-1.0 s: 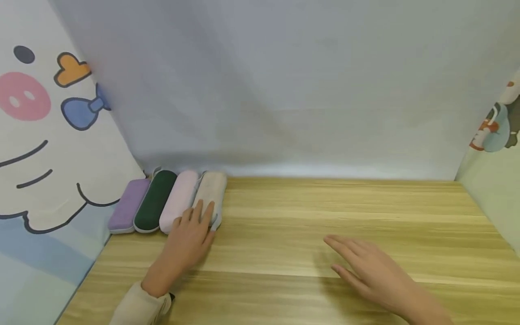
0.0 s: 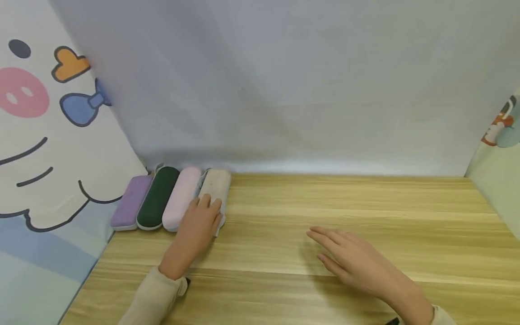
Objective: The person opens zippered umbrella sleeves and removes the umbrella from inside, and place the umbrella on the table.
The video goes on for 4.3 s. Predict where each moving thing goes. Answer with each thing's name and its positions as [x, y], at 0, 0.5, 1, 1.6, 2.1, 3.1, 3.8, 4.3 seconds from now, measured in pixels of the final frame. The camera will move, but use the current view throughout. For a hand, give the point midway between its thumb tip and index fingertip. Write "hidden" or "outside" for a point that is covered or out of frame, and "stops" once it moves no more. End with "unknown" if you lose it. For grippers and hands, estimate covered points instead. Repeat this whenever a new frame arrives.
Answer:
beige zippered umbrella case: [213, 195] [217, 197] [233, 206] [256, 222] [276, 237] [294, 239] [302, 234] [302, 233]
left hand: [219, 211] [218, 214] [223, 227] [235, 243] [247, 250] [264, 242] [264, 241] [270, 249]
right hand: [306, 239] [300, 236] [297, 235] [293, 234] [291, 236] [296, 234] [303, 230] [303, 230]

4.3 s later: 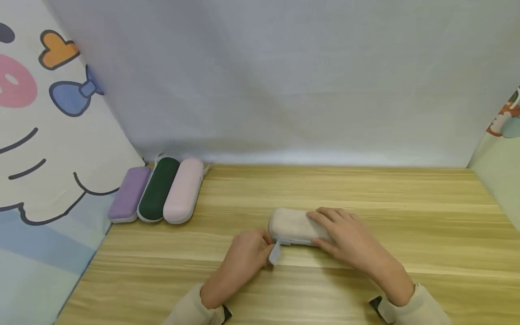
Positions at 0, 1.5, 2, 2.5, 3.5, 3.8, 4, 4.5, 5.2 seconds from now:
beige zippered umbrella case: [302, 227] [305, 228] [306, 233] [307, 239] [305, 250] [304, 251] [304, 253] [304, 258] [303, 260]
left hand: [270, 241] [270, 239] [269, 244] [268, 247] [262, 252] [263, 248] [263, 248] [263, 244] [261, 243]
right hand: [303, 223] [304, 225] [305, 229] [306, 235] [307, 244] [307, 246] [306, 248] [307, 251] [307, 254]

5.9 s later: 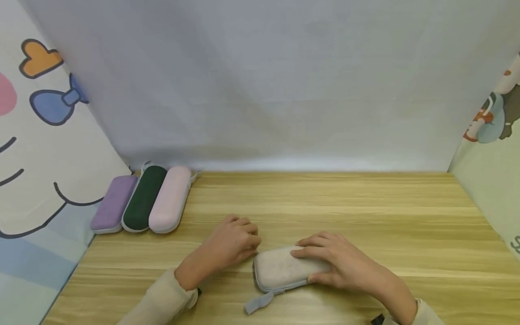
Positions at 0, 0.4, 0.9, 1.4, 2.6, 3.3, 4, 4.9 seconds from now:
left hand: [253, 246] [260, 243] [266, 241] [267, 244] [266, 257] [271, 248] [274, 240] [276, 236]

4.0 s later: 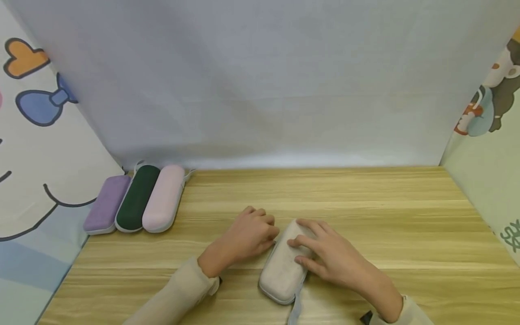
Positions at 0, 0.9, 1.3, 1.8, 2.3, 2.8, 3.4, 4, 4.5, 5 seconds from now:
left hand: [268, 237] [270, 233] [269, 230] [271, 227] [275, 221] [275, 219] [264, 225] [261, 228] [256, 234] [257, 236]

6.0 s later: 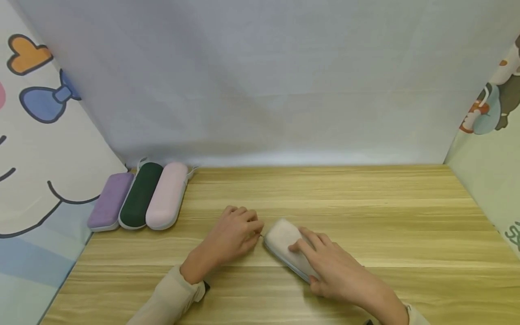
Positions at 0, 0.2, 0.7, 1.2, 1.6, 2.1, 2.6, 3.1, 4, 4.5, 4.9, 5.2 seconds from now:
left hand: [257, 229] [257, 228] [260, 223] [265, 217] [269, 215] [273, 217] [268, 222] [260, 237] [258, 255] [259, 254] [261, 249] [263, 246]
right hand: [296, 258] [296, 259] [296, 260] [297, 260] [297, 260] [298, 261] [303, 259] [306, 251] [302, 239] stops

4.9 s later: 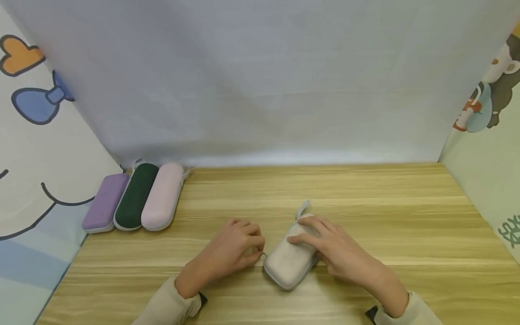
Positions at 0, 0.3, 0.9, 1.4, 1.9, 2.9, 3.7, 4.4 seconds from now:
left hand: [257, 249] [259, 246] [262, 241] [264, 237] [267, 233] [274, 226] stops

